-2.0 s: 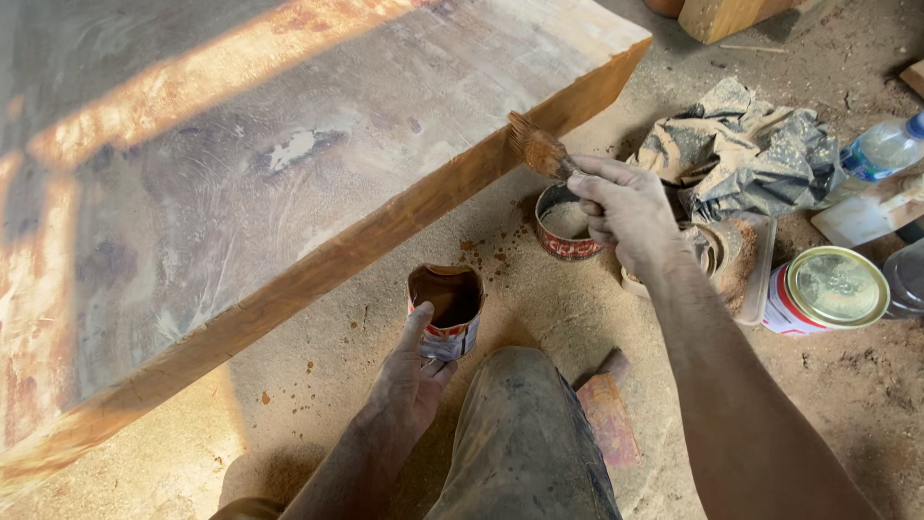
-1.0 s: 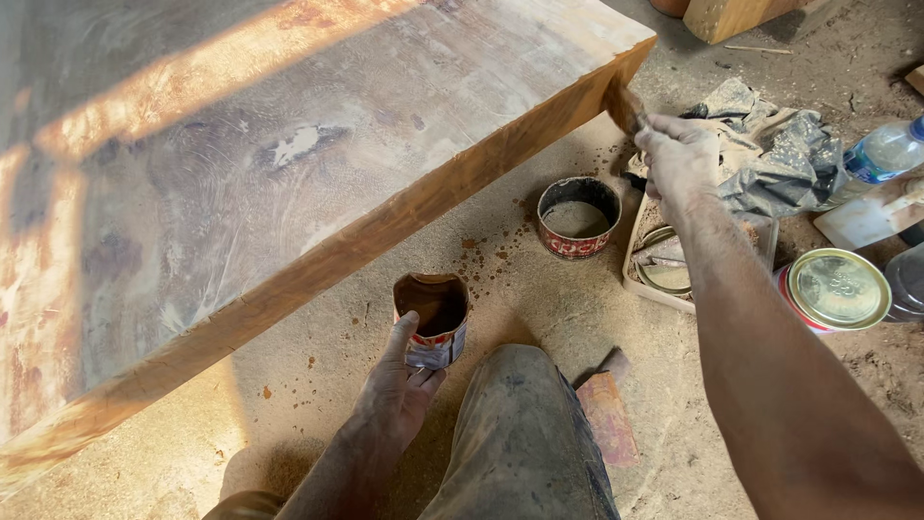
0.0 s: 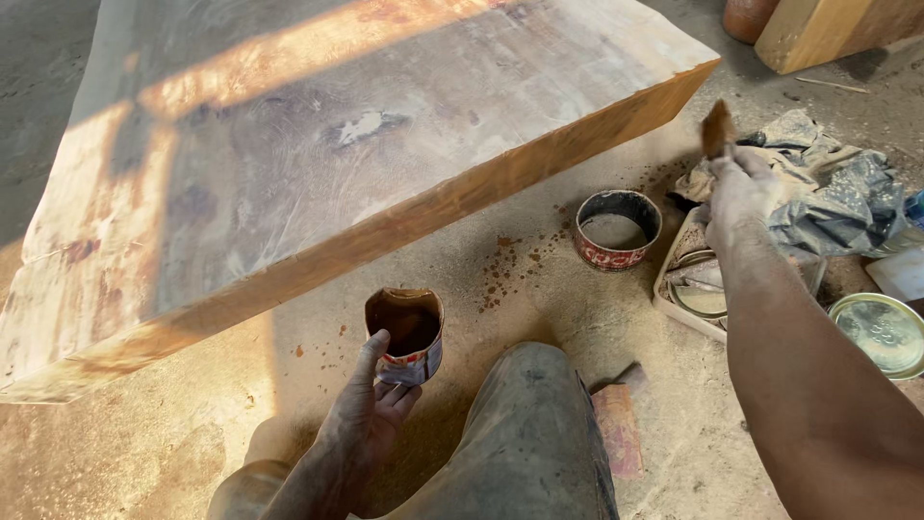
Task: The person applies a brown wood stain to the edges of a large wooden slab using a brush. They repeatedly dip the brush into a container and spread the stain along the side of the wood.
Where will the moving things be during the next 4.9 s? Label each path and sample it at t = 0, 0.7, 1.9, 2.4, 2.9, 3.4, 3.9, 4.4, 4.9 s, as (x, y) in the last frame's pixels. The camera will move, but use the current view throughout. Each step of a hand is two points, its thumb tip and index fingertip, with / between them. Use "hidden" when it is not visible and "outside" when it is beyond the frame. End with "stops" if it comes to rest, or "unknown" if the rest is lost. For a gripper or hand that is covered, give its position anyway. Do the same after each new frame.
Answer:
cut red and white stain container: (406, 335) (332, 383) outside outside (113, 515) (118, 496) (112, 515) (110, 513) outside
paintbrush: (719, 137) (643, 135) (293, 301) (58, 504) (110, 511) (170, 360) (72, 398) (122, 370) (253, 329)
left hand: (381, 341)/(384, 369) (299, 397)/(331, 396) outside outside outside (78, 518)/(143, 495) outside/(135, 516) outside/(136, 519) outside/(143, 515)
right hand: (715, 160)/(717, 140) (665, 156)/(662, 149) (321, 319)/(318, 290) (104, 477)/(102, 478) (139, 498)/(157, 497) (202, 382)/(214, 359) (133, 422)/(144, 419) (170, 405)/(172, 392) (260, 341)/(264, 350)

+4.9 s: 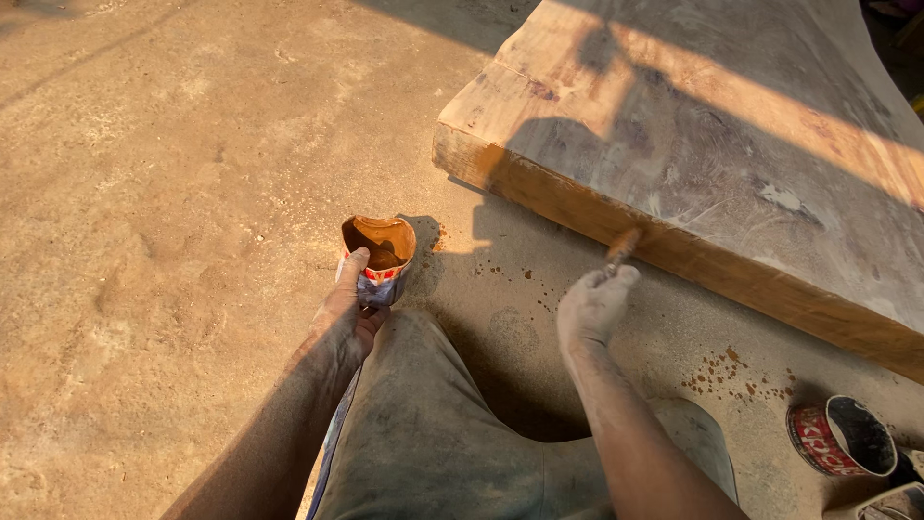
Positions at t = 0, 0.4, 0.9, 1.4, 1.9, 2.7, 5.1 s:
cut red and white stain container: (377, 260) (384, 259) (397, 251) (411, 253) (406, 252) (427, 245) (382, 254)
paintbrush: (619, 253) (584, 219) (537, 223) (504, 221) (625, 262) (451, 239) (635, 267)
left hand: (367, 250)/(375, 269) (367, 250)/(374, 270) (381, 243)/(387, 263) (395, 244)/(400, 263) (393, 243)/(395, 264) (434, 254)/(404, 260) (372, 243)/(377, 263)
right hand: (614, 263)/(606, 270) (586, 258)/(589, 253) (554, 276)/(557, 265) (533, 269)/(533, 252) (620, 278)/(604, 283) (466, 250)/(475, 252) (611, 280)/(598, 285)

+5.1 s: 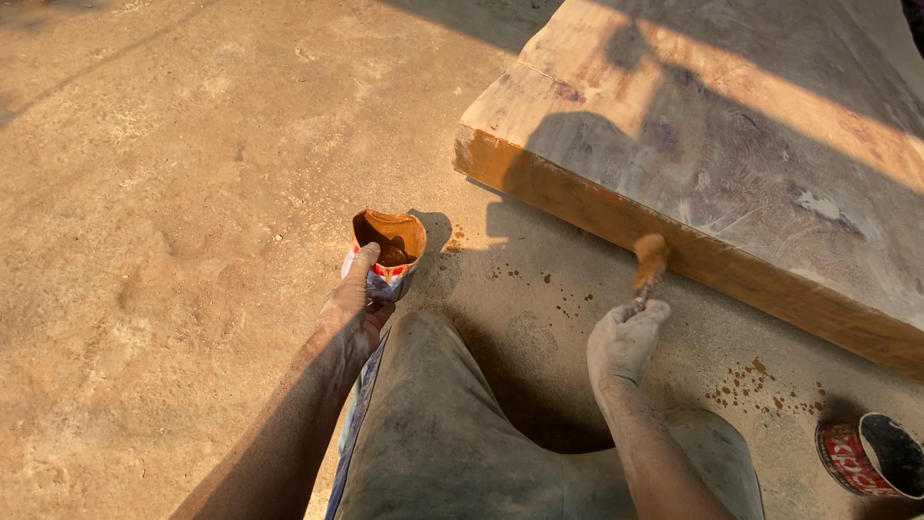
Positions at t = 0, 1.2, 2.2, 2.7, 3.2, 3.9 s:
cut red and white stain container: (387, 254) (451, 257) (495, 254) (463, 258) (475, 258) (486, 264)
paintbrush: (647, 272) (751, 318) (624, 228) (502, 170) (634, 228) (634, 225)
left hand: (377, 243)/(382, 263) (435, 246)/(436, 263) (488, 247)/(472, 260) (471, 250)/(460, 274) (467, 250)/(450, 270) (477, 255)/(459, 273)
right hand: (622, 284)/(608, 289) (727, 322)/(733, 323) (633, 278)/(633, 269) (501, 211)/(507, 205) (620, 277)/(625, 274) (636, 265)/(624, 262)

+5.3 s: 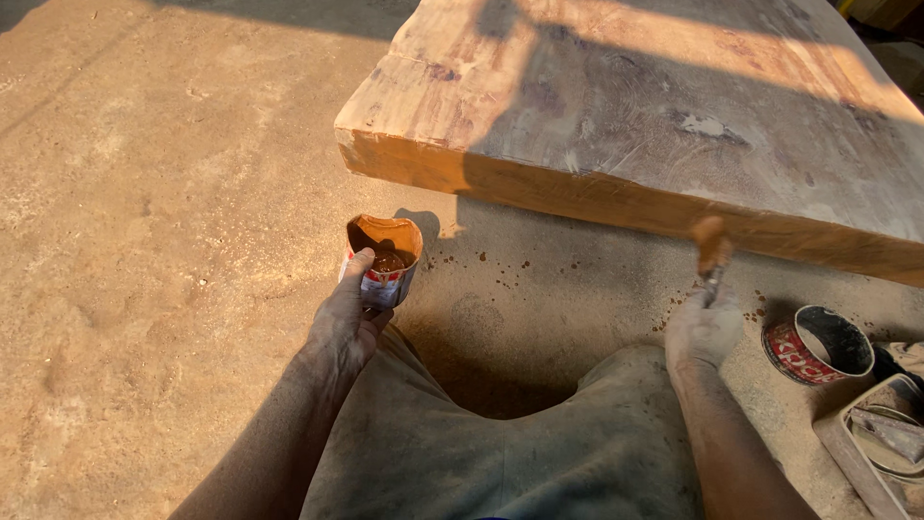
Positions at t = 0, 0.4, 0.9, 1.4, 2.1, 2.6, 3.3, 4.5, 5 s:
paintbrush: (712, 257) (522, 204) (564, 204) (626, 201) (552, 191) (510, 158) (508, 194) (550, 232) (699, 247)
right hand: (714, 269)/(701, 258) (534, 254)/(546, 230) (579, 256)/(592, 233) (612, 253)/(624, 226) (569, 235)/(565, 217) (540, 176)/(530, 174) (520, 244)/(528, 226) (584, 291)/(588, 275) (693, 268)/(696, 263)

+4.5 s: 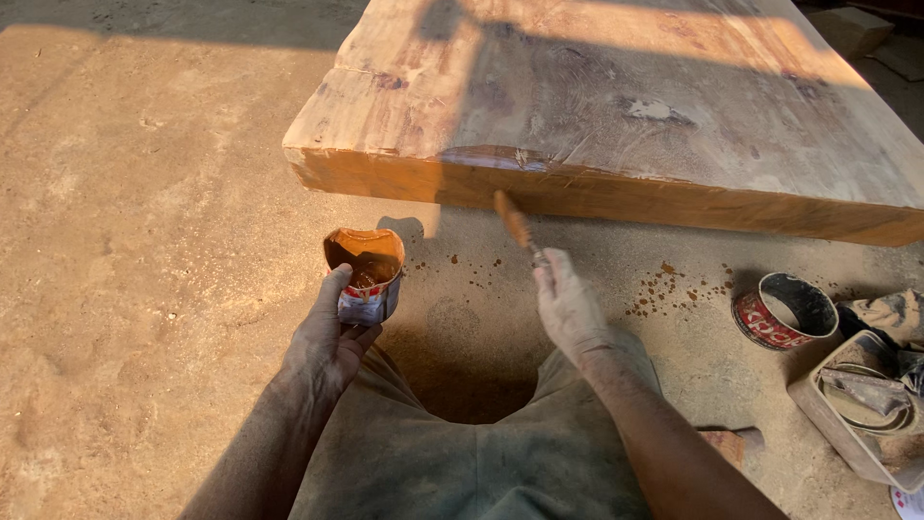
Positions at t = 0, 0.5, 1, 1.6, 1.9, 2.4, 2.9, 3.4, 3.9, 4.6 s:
cut red and white stain container: (364, 274) (366, 267) (371, 237) (334, 243) (329, 236) (323, 239) (334, 239) (332, 240) (330, 244) (334, 251)
paintbrush: (517, 228) (662, 227) (717, 226) (644, 219) (705, 197) (644, 199) (541, 212) (645, 204) (708, 228) (674, 223)
left hand: (344, 272)/(348, 296) (340, 268)/(351, 300) (350, 234)/(354, 263) (304, 243)/(325, 261) (297, 238)/(324, 256) (285, 242)/(318, 256) (298, 241)/(326, 261) (293, 244)/(323, 265) (294, 248)/(316, 269) (298, 250)/(320, 274)
right hand: (556, 283)/(559, 266) (658, 249)/(661, 244) (722, 246)/(709, 253) (617, 250)/(621, 255) (700, 231)/(701, 235) (659, 239)/(668, 232) (589, 229)/(590, 218) (640, 235)/(639, 226) (722, 253)/(705, 254) (681, 256)/(662, 255)

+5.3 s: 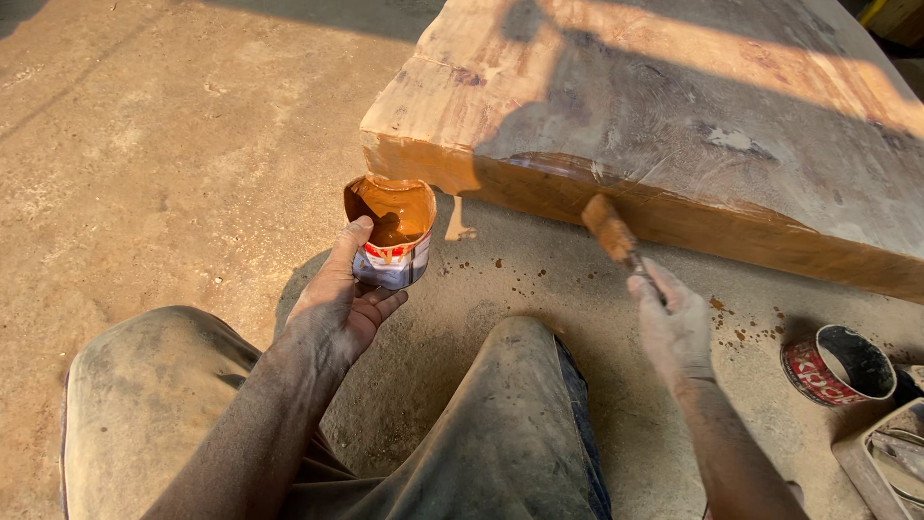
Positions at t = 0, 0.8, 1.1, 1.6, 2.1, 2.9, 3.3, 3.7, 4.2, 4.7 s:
cut red and white stain container: (390, 231) (244, 179) (246, 171) (223, 167) (245, 173) (312, 202) (341, 214) (354, 212) (333, 207) (320, 199)
paintbrush: (618, 240) (371, 184) (536, 219) (393, 175) (388, 159) (336, 169) (352, 191) (358, 197) (394, 161) (410, 171)
left hand: (358, 223)/(364, 249) (202, 165)/(237, 202) (207, 166)/(241, 193) (192, 168)/(230, 200) (215, 172)/(250, 201) (314, 196)/(317, 228) (330, 201)/(344, 227) (337, 201)/(353, 227) (317, 198)/(331, 225) (302, 191)/(307, 231)
right hand: (657, 289)/(664, 267) (416, 210)/(428, 197) (515, 246)/(510, 245) (406, 226)/(418, 212) (408, 209)/(421, 190) (324, 182)/(344, 184) (347, 181)/(355, 192) (363, 209)/(365, 205) (397, 183)/(398, 167) (402, 192)/(405, 177)

